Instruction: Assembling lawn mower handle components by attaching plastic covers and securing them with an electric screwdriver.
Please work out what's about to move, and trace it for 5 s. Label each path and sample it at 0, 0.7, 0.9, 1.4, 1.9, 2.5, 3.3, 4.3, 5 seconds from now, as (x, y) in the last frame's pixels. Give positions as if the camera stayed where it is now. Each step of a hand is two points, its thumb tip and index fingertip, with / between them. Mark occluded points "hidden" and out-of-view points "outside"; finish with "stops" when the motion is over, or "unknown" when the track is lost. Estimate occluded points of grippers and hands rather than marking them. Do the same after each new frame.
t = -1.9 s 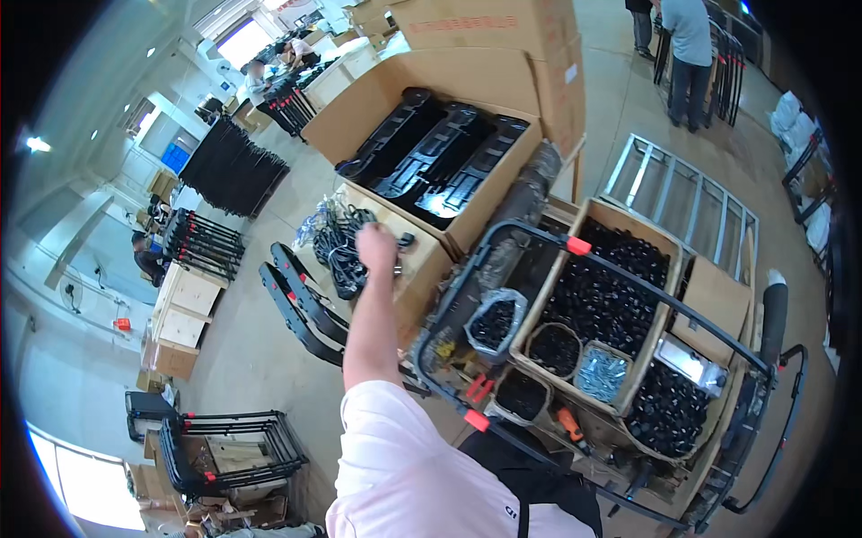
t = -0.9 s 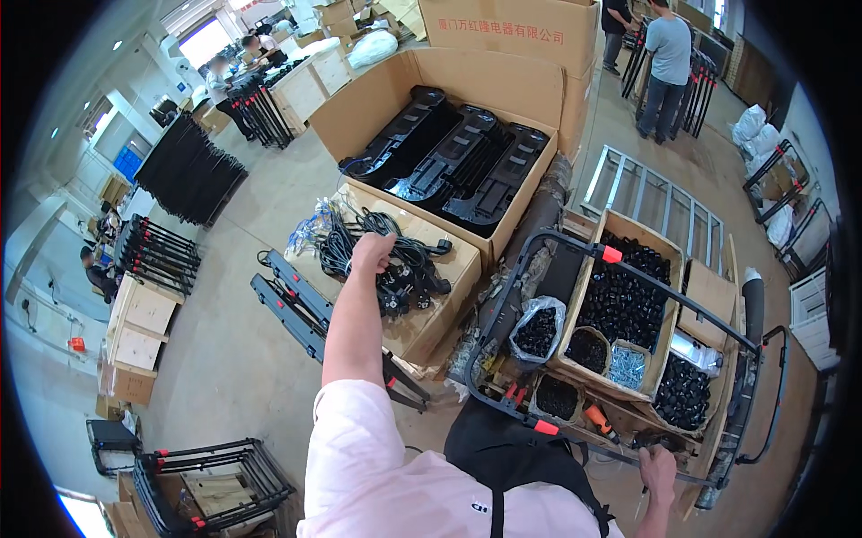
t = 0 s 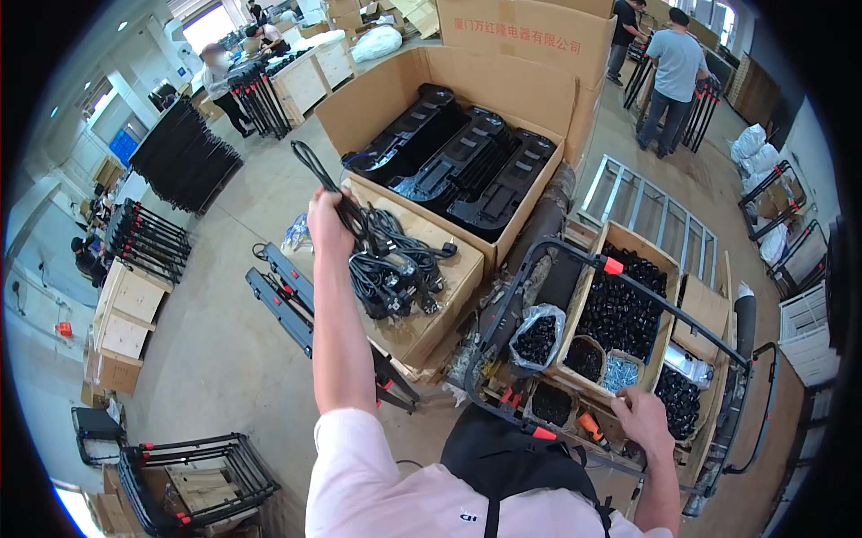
black power cord with coloured wire ends: (337, 199) (358, 189) (495, 249) (601, 349) (617, 413) (655, 477) (502, 465) (488, 445) (487, 441)
left hand: (338, 195)/(334, 187) (367, 200)/(382, 188) (496, 266)/(507, 256) (602, 351)/(599, 377) (593, 435)/(588, 440) (638, 439)/(633, 444) (495, 438)/(494, 438) (485, 413)/(487, 415) (483, 412)/(484, 414)
right hand: (618, 402)/(623, 399) (580, 315)/(571, 320) (582, 244)/(546, 246) (663, 261)/(657, 264) (724, 323)/(715, 327) (664, 491)/(648, 499) (519, 474)/(516, 485) (501, 456)/(497, 466) (498, 450)/(492, 460)

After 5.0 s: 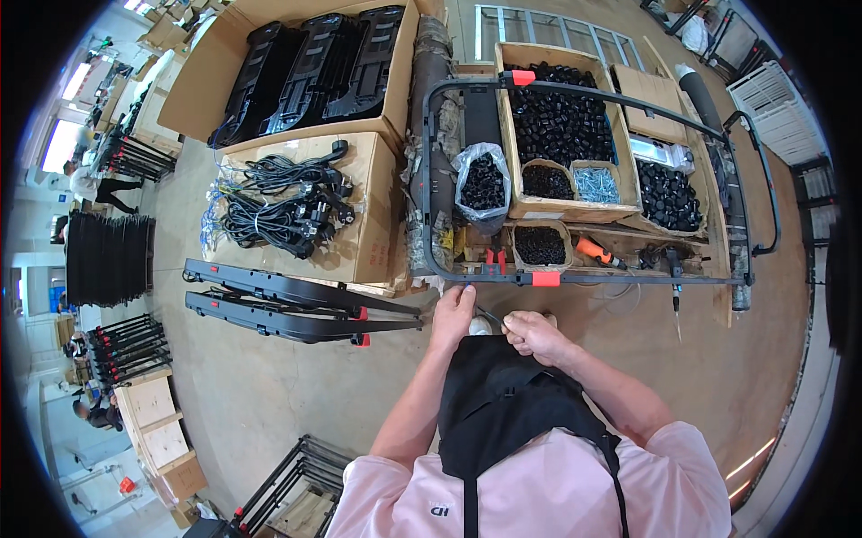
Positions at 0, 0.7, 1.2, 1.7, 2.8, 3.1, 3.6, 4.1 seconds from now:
black power cord with coloured wire ends: (490, 316) (486, 325) (482, 320) (468, 326) (472, 270) (475, 276) (475, 276) (461, 256)
left hand: (469, 288)/(472, 290) (487, 350)/(493, 350) (481, 355)/(487, 365) (461, 357)/(469, 364) (472, 290)/(478, 293) (461, 309)/(451, 297) (470, 299)/(488, 314) (472, 286)/(483, 288)
right hand: (506, 320)/(507, 333) (498, 312)/(500, 310) (473, 268)/(474, 271) (467, 256)/(476, 263) (464, 224)/(469, 239) (482, 221)/(484, 237) (467, 218)/(474, 235) (440, 215)/(453, 229)

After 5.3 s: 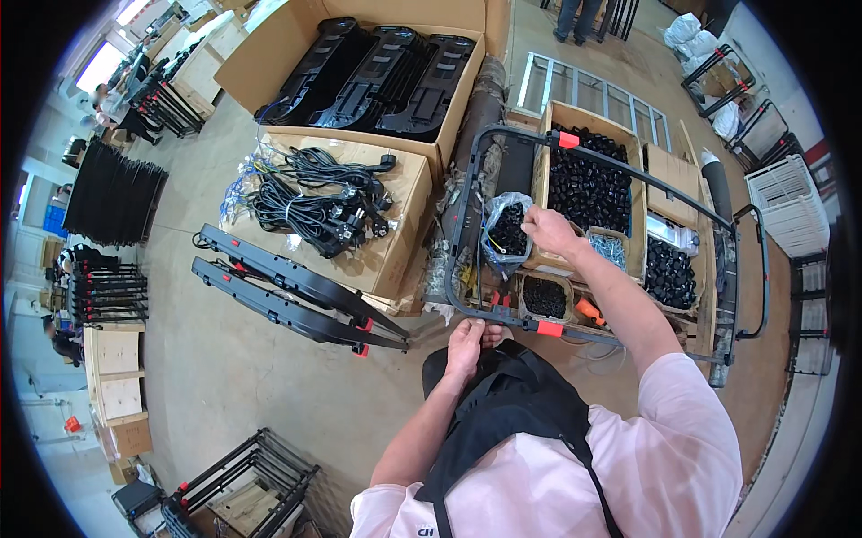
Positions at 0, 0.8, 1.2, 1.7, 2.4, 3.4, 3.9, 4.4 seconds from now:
black power cord with coloured wire ends: (480, 293) (480, 302) (481, 305) (482, 310) (482, 302) (477, 304) (481, 319) (484, 323)
small black cord clip: hidden (512, 347) (485, 329) (479, 335) (472, 332) (465, 334) (469, 339) (473, 344)
left hand: (479, 321)/(487, 324) (481, 320)/(481, 327) (478, 321)/(478, 325) (478, 333)/(482, 345) (467, 339)/(472, 338) (468, 340)/(474, 345) (464, 340)/(470, 347) (470, 344)/(477, 349)
right hand: (526, 228)/(530, 223) (521, 342)/(517, 340) (494, 325)/(488, 328) (485, 335)/(484, 341) (482, 333)/(479, 326) (478, 337)/(474, 333) (489, 353)/(495, 342) (492, 319)/(501, 323)

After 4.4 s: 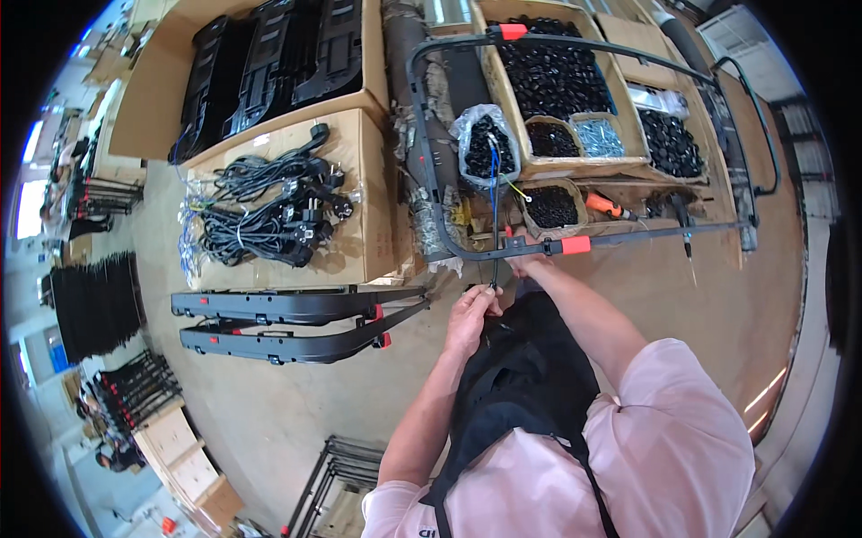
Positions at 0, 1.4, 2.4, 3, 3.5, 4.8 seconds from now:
black power cord with coloured wire ends: (494, 262) (482, 253) (485, 216) (479, 228) (478, 212) (517, 157)
red-handled pliers: (512, 234) (514, 304) (495, 295) (505, 291) (502, 243) (503, 238)
left hand: (488, 291)/(498, 293) (483, 283)/(491, 284) (491, 216)/(474, 224) (485, 216)/(471, 226) (479, 213)/(466, 228) (434, 129)/(421, 125)
right hand: (499, 250)/(510, 250) (528, 335)/(523, 284) (495, 322)/(499, 278) (508, 318)/(505, 282) (498, 259)/(499, 258) (526, 288)/(521, 290)

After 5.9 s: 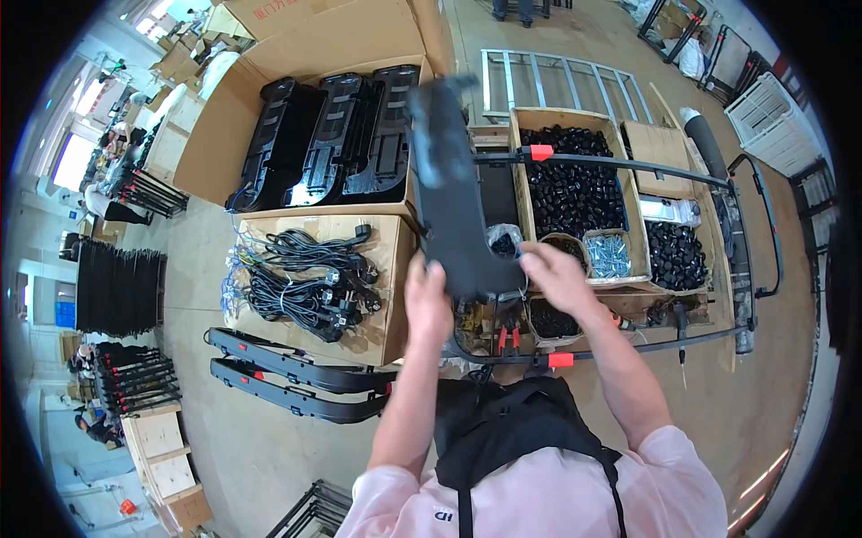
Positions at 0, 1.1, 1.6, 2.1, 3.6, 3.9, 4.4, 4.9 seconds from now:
black vented plastic cover: (451, 195) (472, 236) stops
orange power screwdriver: (620, 321) (620, 321) (611, 317) (633, 324) (592, 294) (551, 268) (495, 228) (472, 230)
handful of black screws: hidden hidden hidden (550, 324) (514, 313) (497, 290) (493, 288) hidden
left hand: (440, 262)/(431, 245) (560, 320)/(560, 315) (536, 341)/(549, 330) (559, 318)/(555, 322) (495, 286)/(511, 294) (475, 263)/(492, 270) (477, 274)/(491, 266) (491, 275)/(501, 271)
right hand: (527, 263)/(526, 251) (594, 382)/(589, 387) (590, 317)/(582, 320) (623, 318)/(616, 321) (570, 307)/(573, 267) (533, 284)/(535, 244) (475, 245)/(475, 211) (457, 250)/(451, 219)

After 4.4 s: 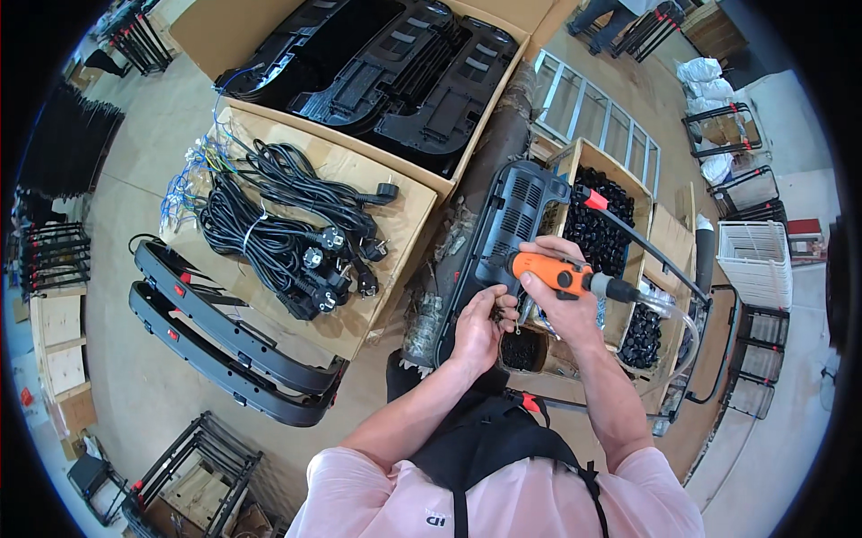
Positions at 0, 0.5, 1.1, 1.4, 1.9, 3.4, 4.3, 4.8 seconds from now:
orange power screwdriver: (559, 276) (526, 264) (513, 264) (517, 261) (586, 362) (539, 451) (540, 460) (502, 450)
handful of black screws: (497, 312) hidden hidden hidden (489, 348) hidden (476, 410) hidden
left hand: (487, 291)/(503, 289) (501, 298)/(510, 298) (499, 291)/(510, 304) (494, 286)/(508, 294) (483, 321)/(497, 325) (486, 400)/(491, 407) (470, 387)/(483, 390) (474, 394)/(488, 397)
right hand: (525, 279)/(541, 243) (501, 273)/(510, 236) (492, 274)/(492, 245) (494, 270)/(493, 245) (557, 359)/(568, 320) (520, 428)/(523, 409) (521, 438)/(526, 411) (489, 424)/(491, 402)

